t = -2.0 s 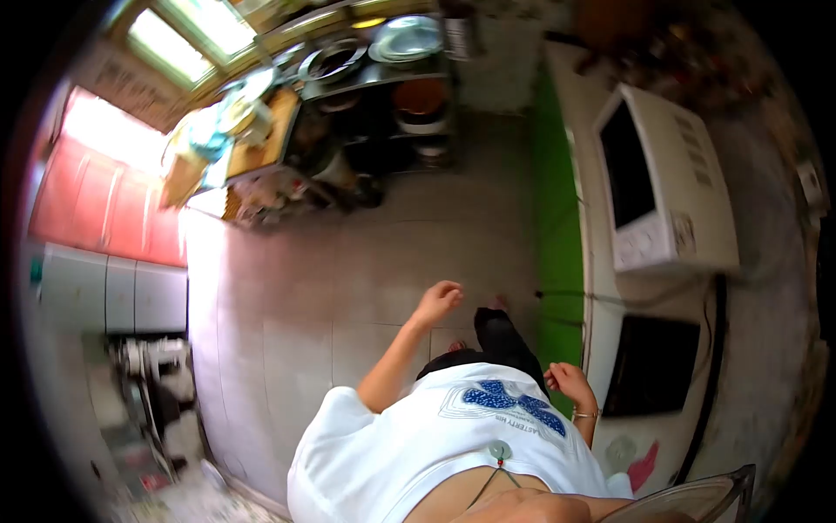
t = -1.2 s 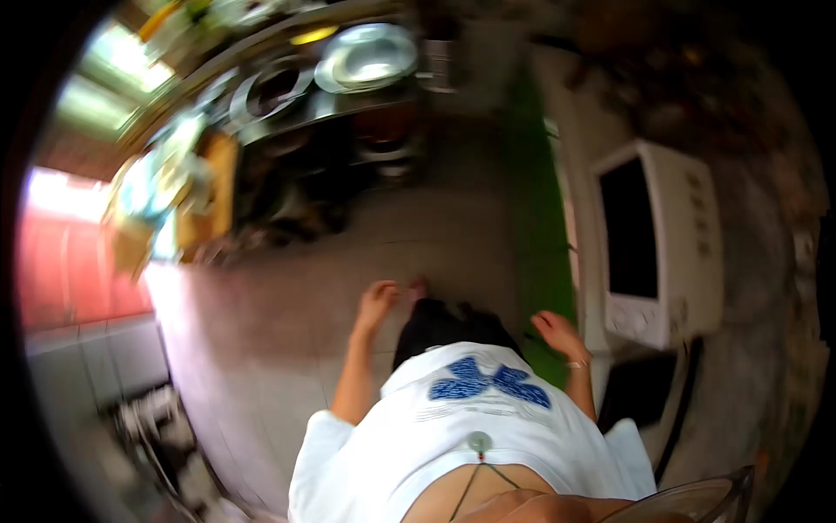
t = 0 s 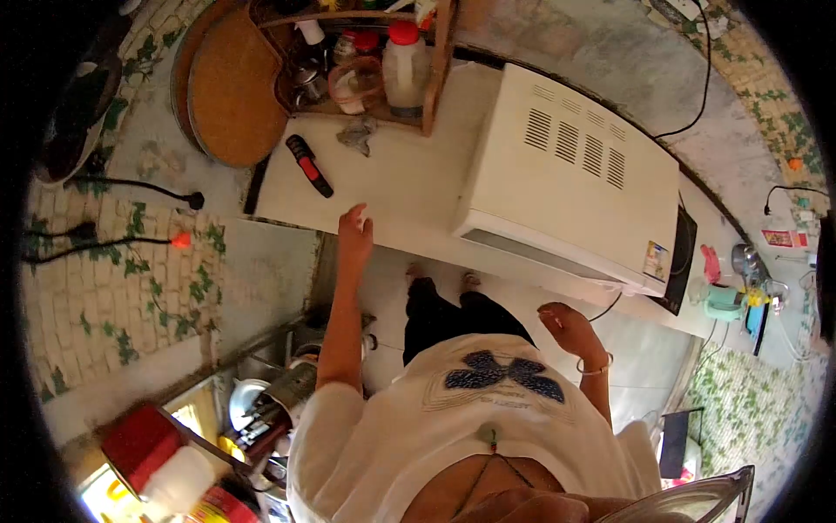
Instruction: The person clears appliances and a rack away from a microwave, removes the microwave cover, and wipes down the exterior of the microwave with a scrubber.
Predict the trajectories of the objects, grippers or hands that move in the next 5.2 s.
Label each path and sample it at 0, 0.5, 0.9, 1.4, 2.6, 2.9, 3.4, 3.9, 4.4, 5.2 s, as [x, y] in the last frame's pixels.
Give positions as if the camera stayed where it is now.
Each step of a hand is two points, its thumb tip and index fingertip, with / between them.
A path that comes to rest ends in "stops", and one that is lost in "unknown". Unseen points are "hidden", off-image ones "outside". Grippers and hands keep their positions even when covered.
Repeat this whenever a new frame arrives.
grey mesh scrubber cloth: [357, 135] [364, 137] [433, 235] [634, 368] [626, 228] [606, 210] [635, 183] [628, 198] [618, 228] [673, 153]
left hand: [369, 220]/[363, 204] [370, 158]/[365, 136] [430, 239]/[423, 227] [635, 361]/[622, 348] [615, 257]/[623, 228] [558, 191]/[561, 166] [548, 189]/[546, 163] stops
right hand: [544, 319]/[542, 313] [521, 348]/[521, 343] [539, 374]/[537, 369] [608, 427]/[604, 420] [610, 291]/[616, 275] [570, 243]/[589, 210] [619, 218]/[625, 190] [621, 229]/[621, 199] [609, 266]/[610, 231] [653, 156]/[659, 144]

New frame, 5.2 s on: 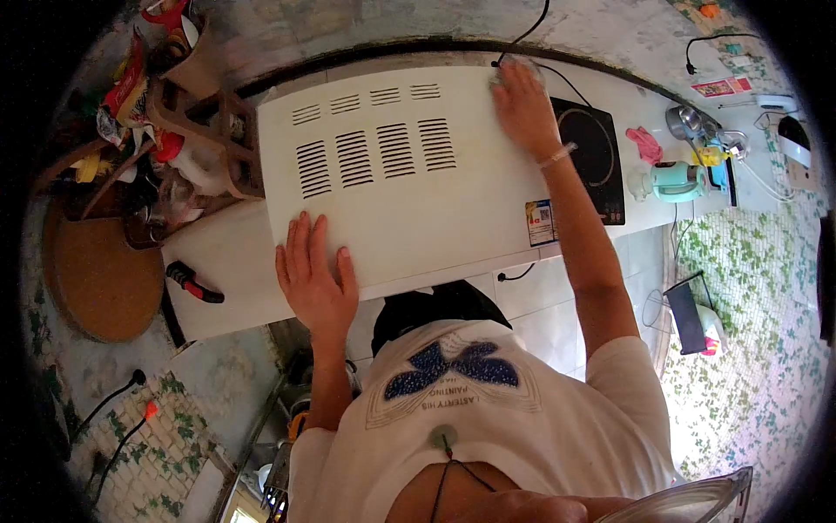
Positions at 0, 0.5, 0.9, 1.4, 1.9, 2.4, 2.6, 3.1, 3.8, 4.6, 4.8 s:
grey mesh scrubber cloth: [517, 72] [471, 73] [262, 120] [293, 98] [277, 117] [342, 100] [498, 93] [309, 113] [493, 202] [359, 251] [359, 263]
left hand: [341, 248]/[323, 220] [334, 248]/[319, 224] [326, 253]/[311, 229] [321, 256]/[304, 231] [318, 261]/[298, 236] [315, 265]/[293, 241] unknown
right hand: [490, 91]/[494, 69] [450, 93]/[454, 68] [251, 170]/[248, 141] [293, 139]/[285, 110] [278, 155]/[263, 127] [341, 131]/[334, 102] [477, 107]/[483, 81] [312, 146]/[305, 116] [501, 234]/[495, 195] unknown

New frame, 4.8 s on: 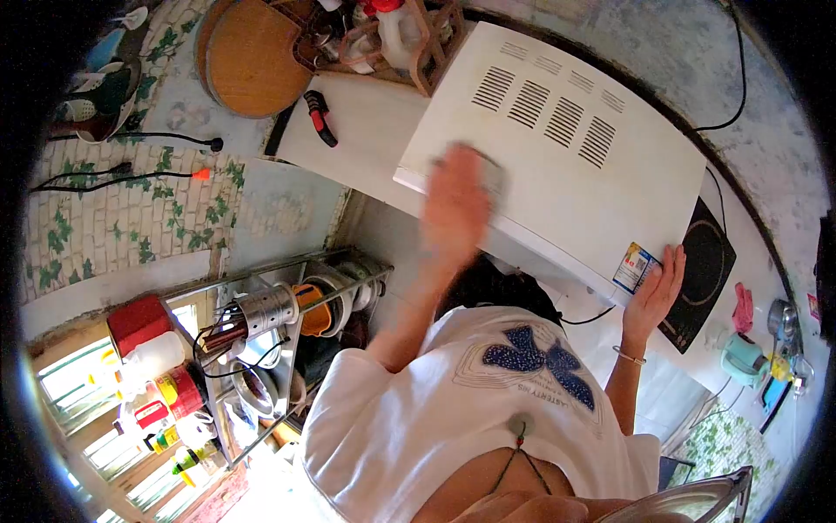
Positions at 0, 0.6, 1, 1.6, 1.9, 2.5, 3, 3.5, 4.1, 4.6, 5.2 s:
grey mesh scrubber cloth: [478, 174] [444, 152] [554, 121] [554, 89] [638, 193] [684, 227] [689, 164] [673, 265] [668, 285] [662, 258] [679, 201]
left hand: [488, 199]/[476, 160] [442, 160]/[430, 123] [557, 139]/[555, 100] [559, 101]/[552, 67] [624, 185]/[639, 156] [675, 224]/[689, 198] [685, 159]/[687, 131] [671, 271]/[683, 259] [643, 267]/[652, 242] [650, 276]/[654, 245] [651, 275]/[658, 246]
right hand: [660, 268]/[671, 247] [660, 266]/[672, 248] [663, 269]/[676, 251] [668, 275]/[683, 257] [674, 282]/[684, 262] [675, 285]/[687, 268] [682, 294]/[688, 277] [678, 324]/[679, 311] [658, 308]/[662, 287] [658, 274]/[653, 246] [679, 212]/[674, 191]

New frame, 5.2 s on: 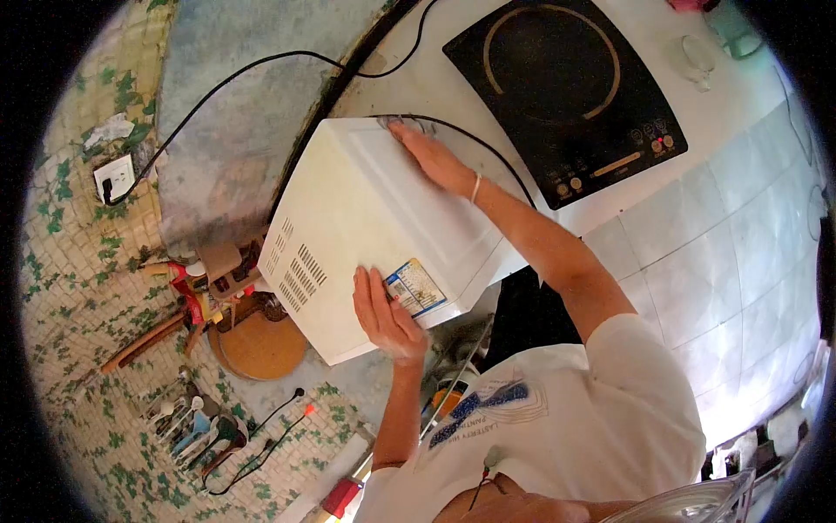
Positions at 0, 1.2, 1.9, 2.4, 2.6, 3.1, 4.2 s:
grey mesh scrubber cloth: [405, 128] [376, 156] [425, 273] [320, 171] [370, 231] [349, 285] hidden
left hand: [393, 300]/[373, 271] [398, 303]/[379, 271] [401, 306]/[386, 276] [334, 331]/[320, 317] [314, 338]/[300, 327] [310, 339]/[295, 328] [316, 342]/[303, 337]
right hand: [410, 141]/[398, 128] [389, 186]/[366, 166] [445, 324]/[420, 307] [347, 206]/[327, 191] [407, 253]/[375, 245] [349, 294]/[329, 271] [327, 210]/[306, 190]

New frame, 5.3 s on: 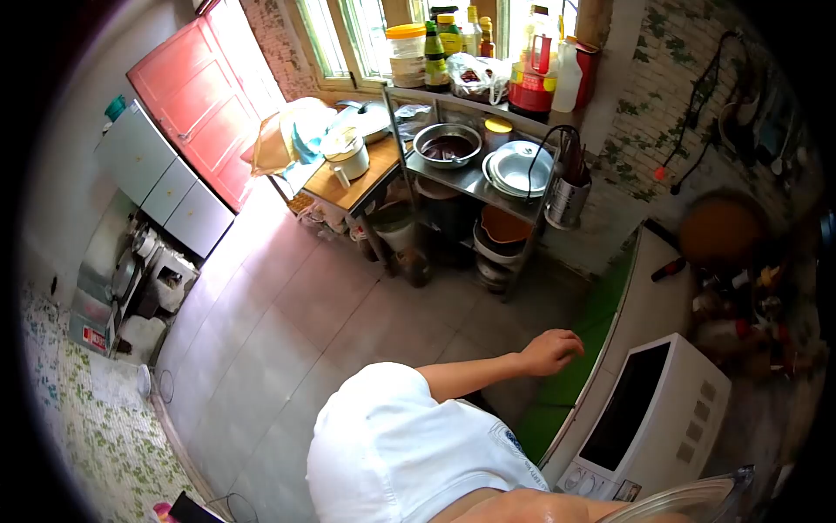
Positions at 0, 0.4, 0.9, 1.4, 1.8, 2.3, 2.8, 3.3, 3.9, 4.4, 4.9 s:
grey mesh scrubber cloth: hidden hidden hidden hidden [644, 501] [663, 481] [666, 460] [677, 460] [681, 464] [686, 459] [674, 451]
left hand: [572, 358]/[580, 353] [569, 368]/[577, 365] [570, 377]/[575, 375] unknown
right hand: [665, 510]/[671, 514] [652, 512]/[663, 514] [670, 506]/[662, 512] [669, 504]/[658, 511] [667, 504]/[669, 499] [642, 490]/[660, 483] [642, 471]/[660, 461] [666, 453]/[679, 453] [673, 454]/[684, 457] [681, 446]/[691, 453] [666, 443]/[677, 449]

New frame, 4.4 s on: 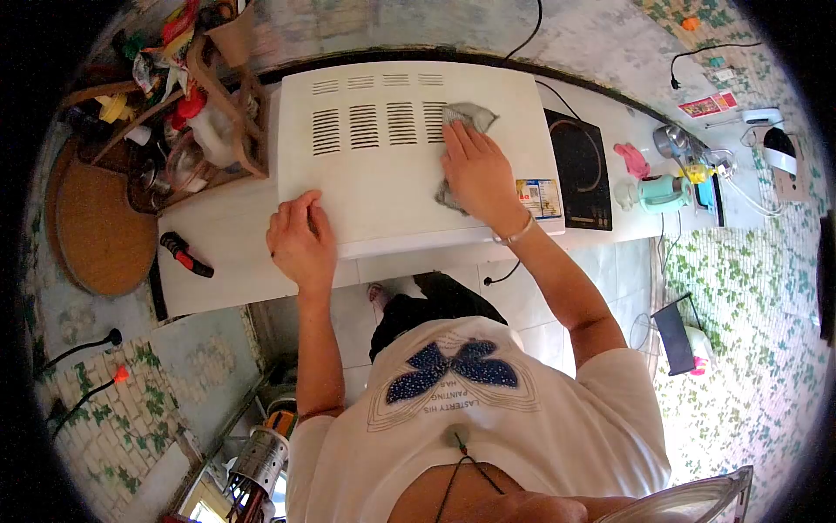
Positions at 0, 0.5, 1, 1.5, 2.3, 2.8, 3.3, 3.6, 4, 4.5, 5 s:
grey mesh scrubber cloth: [466, 135] [474, 181] [474, 105] [470, 114] [473, 108] [469, 84] [332, 77] [391, 70] [312, 73] [489, 81] [512, 99]
left hand: [315, 203]/[316, 195] [315, 202]/[314, 194] [315, 210]/[310, 203] [311, 215]/[305, 210] [312, 210]/[307, 205] [317, 206]/[313, 199] stops
right hand: [448, 155]/[451, 127] [468, 206]/[468, 175] [460, 134]/[459, 110] [456, 138]/[457, 108] [458, 140]/[458, 109] [458, 122]/[454, 91] [317, 111]/[316, 83] [373, 99]/[372, 74] [306, 104]/[303, 79] [471, 105]/[478, 84] [491, 121]/[495, 105]

